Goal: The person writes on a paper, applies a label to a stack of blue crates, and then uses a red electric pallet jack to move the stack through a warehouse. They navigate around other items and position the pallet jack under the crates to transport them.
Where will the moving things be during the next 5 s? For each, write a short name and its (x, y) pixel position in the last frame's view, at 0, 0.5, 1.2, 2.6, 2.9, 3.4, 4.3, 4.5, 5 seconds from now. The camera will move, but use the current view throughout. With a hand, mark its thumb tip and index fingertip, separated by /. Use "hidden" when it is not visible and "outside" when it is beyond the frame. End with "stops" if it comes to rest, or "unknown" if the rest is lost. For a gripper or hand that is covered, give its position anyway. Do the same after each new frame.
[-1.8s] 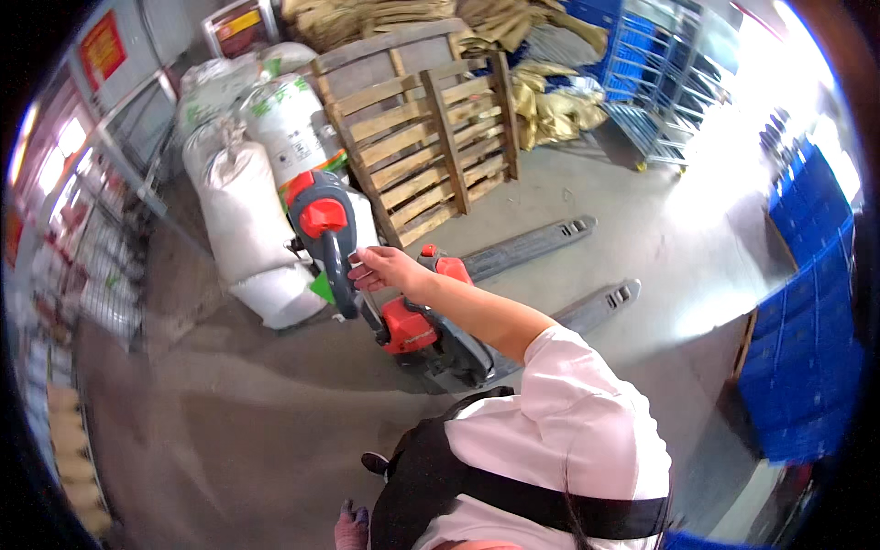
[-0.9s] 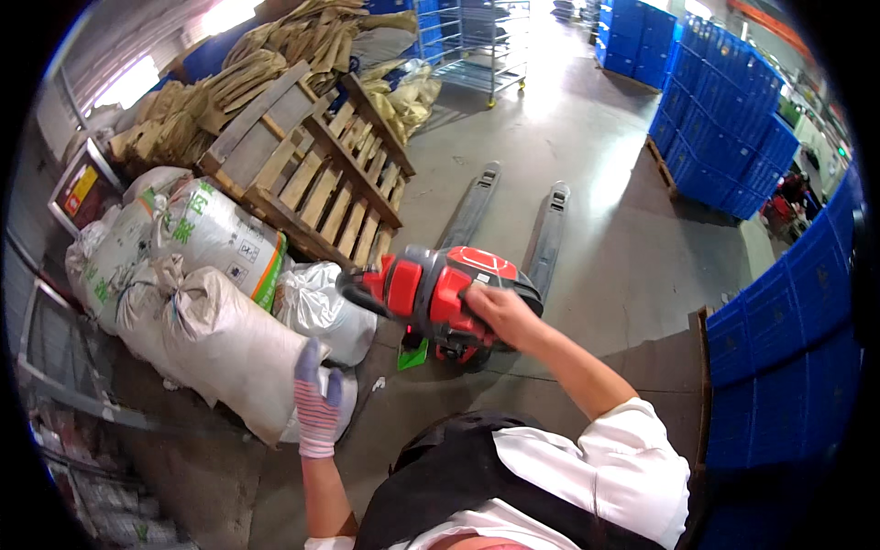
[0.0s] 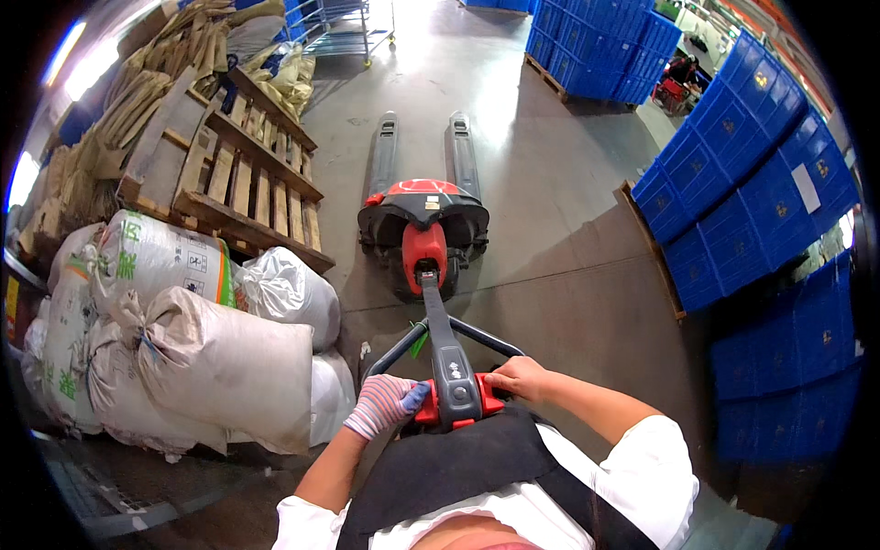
red electric pallet jack: (424, 234) (418, 229) (445, 166) (409, 108) (410, 86) (397, 63) (400, 48) (409, 45) (417, 45)
left hand: (431, 388)/(413, 399) (470, 382)/(459, 392) (407, 302)/(392, 321) (433, 188)/(424, 210) (427, 145)/(422, 161) (357, 107)/(348, 118) (343, 88)/(337, 95) (343, 80)/(341, 87) (346, 84)/(349, 85)
right hand: (485, 377)/(494, 389) (522, 366)/(524, 374) (462, 302)/(469, 314) (478, 188)/(489, 203) (466, 144)/(477, 160) (392, 107)/(403, 125) (366, 91)/(369, 105) (362, 86)/(364, 101) (371, 79)/(373, 92)

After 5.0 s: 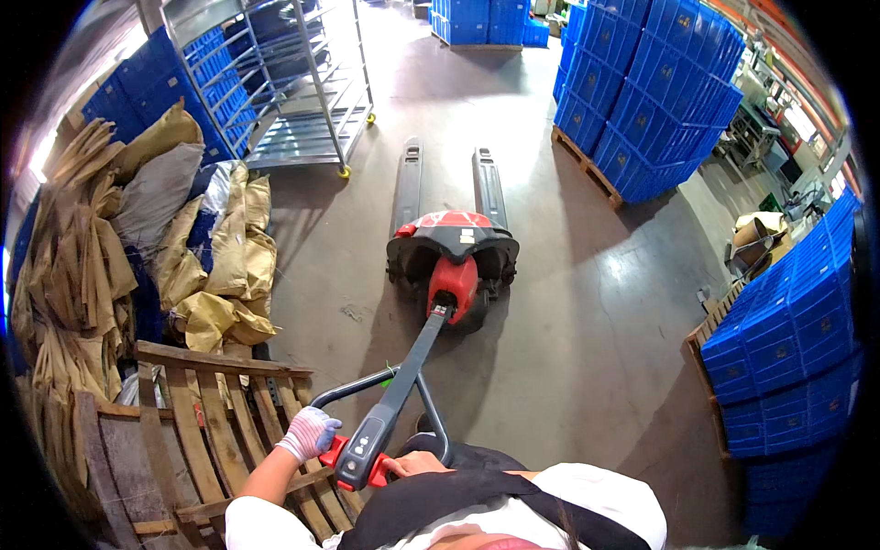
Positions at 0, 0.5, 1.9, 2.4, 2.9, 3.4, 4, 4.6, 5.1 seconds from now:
red electric pallet jack: (451, 264) (453, 234) (463, 91) (447, 62) (436, 55) (437, 62) (426, 49) stops
left hand: (332, 436)/(337, 429) (352, 395)/(356, 390) (472, 111)/(469, 117) (477, 58)/(474, 64) (459, 5)/(456, 11) (433, 5)/(425, 6) (464, 58)/(467, 61) (508, 24)/(506, 26) outside
right hand: (386, 463)/(396, 472) (405, 423)/(412, 432) (502, 111)/(506, 124) (499, 61)/(501, 67) (486, 12)/(486, 11) (498, 56)/(497, 60) (516, 30)/(514, 32) (553, 60)/(555, 63) (521, 3)/(520, 3)

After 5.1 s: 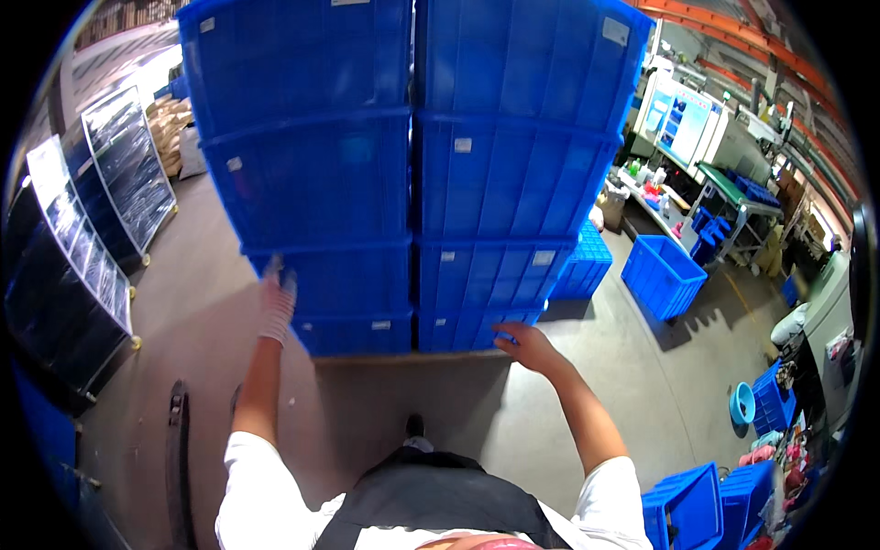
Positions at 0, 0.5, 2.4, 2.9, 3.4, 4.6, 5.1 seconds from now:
left hand: (288, 277)/(280, 262) outside outside unknown
right hand: (494, 345)/(494, 332) outside outside outside outside (642, 19)/(643, 13) (644, 15)/(648, 12)

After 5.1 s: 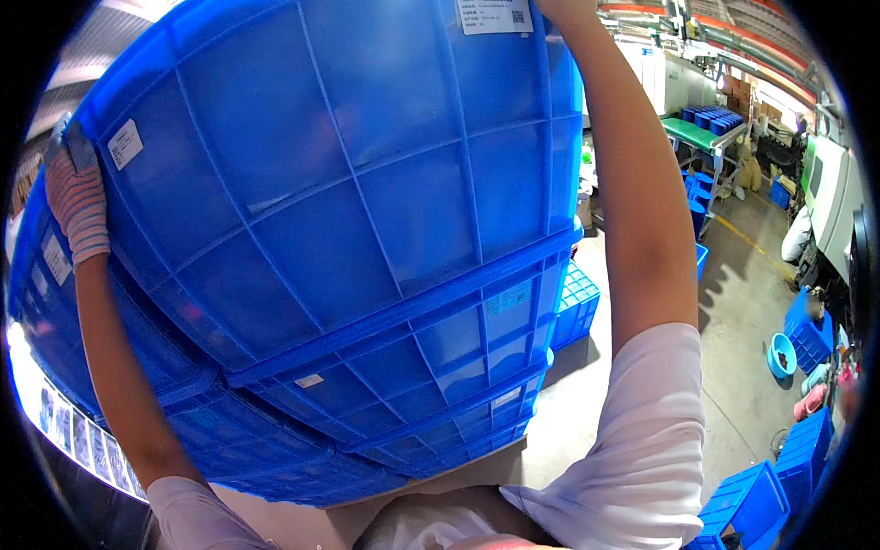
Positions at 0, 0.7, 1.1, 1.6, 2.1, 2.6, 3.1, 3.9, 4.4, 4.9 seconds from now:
white paper label: (494, 14) outside outside (512, 0) (552, 302) (521, 515) outside hidden outside outside
left hand: (81, 143)/(63, 133) (98, 421)/(60, 377) (132, 496)/(108, 472) (188, 508)/(171, 491) (258, 477)/(251, 461) (511, 519)/(518, 509) outside unknown
right hand: outside (542, 18)/outside (547, 15)/outside (551, 26)/(541, 11) outside (521, 532)/(520, 516) outside unknown

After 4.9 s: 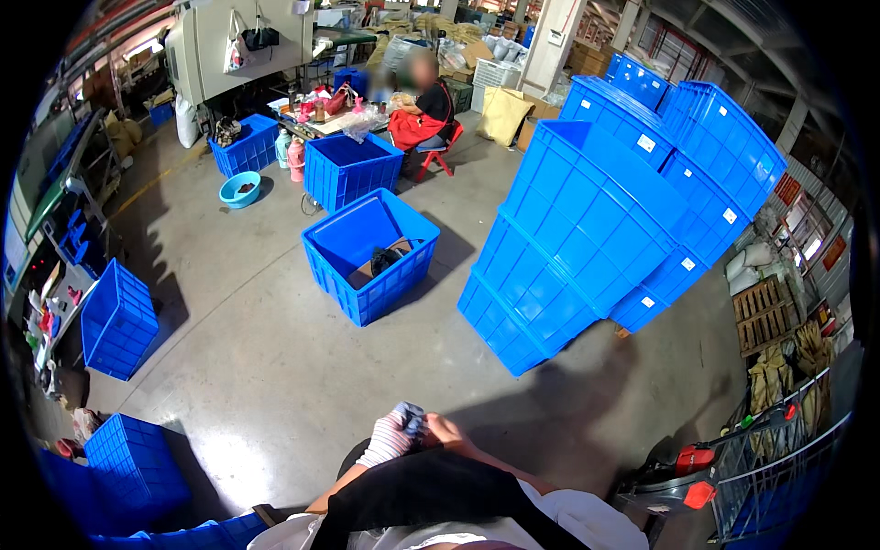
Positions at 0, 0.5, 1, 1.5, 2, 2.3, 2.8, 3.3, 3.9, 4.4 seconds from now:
red electric pallet jack: (677, 481) (677, 481) (677, 481) (677, 481) (677, 481) (677, 481) (677, 481) (720, 451) (741, 451) (747, 446)
white paper label: (418, 423) (411, 423) (459, 422) (533, 447) (568, 386) (614, 348) (683, 365) hidden hidden hidden
left hand: (424, 420)/(422, 417) (412, 420)/(415, 413) (460, 422)/(469, 411) (532, 445)/(530, 440) (566, 393)/(570, 385) (611, 357)/(617, 339) (681, 368)/(685, 370) (692, 355)/(691, 358) (742, 390)/(740, 395) (796, 436)/(804, 433)
right hand: (427, 422)/(422, 421) (418, 428)/(414, 422) (463, 427)/(463, 424) (538, 451)/(542, 445) (592, 445)/(597, 436) (604, 479)/(604, 481) (645, 477)/(644, 474) (785, 437)/(776, 441) (785, 437)/(771, 446) (773, 381)/(761, 389)

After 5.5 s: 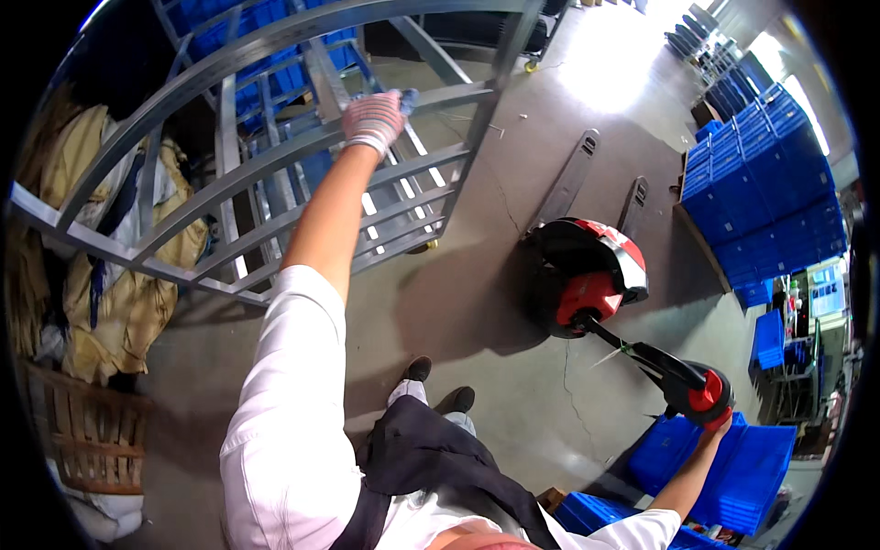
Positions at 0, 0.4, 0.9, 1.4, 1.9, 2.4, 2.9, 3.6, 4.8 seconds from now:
red electric pallet jack: (588, 272) (595, 269) (581, 214) (583, 189) (599, 173) (608, 170) (605, 171) (609, 167) (595, 152)
metal shelf cart with yellow wheels: (309, 151) (307, 127) (348, 84) (367, 34) (365, 37) outside (473, 2) outside outside
left hand: (421, 100)/(406, 104) (417, 114)/(404, 114) (405, 88)/(389, 95) (387, 88)/(376, 91) (358, 99)/(347, 99) (518, 54)/(470, 18) (503, 111)/(504, 86) (477, 56)/(462, 25) outside
right hand: (716, 413)/(727, 404) (722, 399)/(718, 389) (729, 267)/(707, 276) (724, 186)/(714, 194) (708, 143)/(700, 157) (693, 135)/(691, 143) (701, 148)/(698, 155) (699, 154)/(695, 159) (708, 165)/(702, 173)

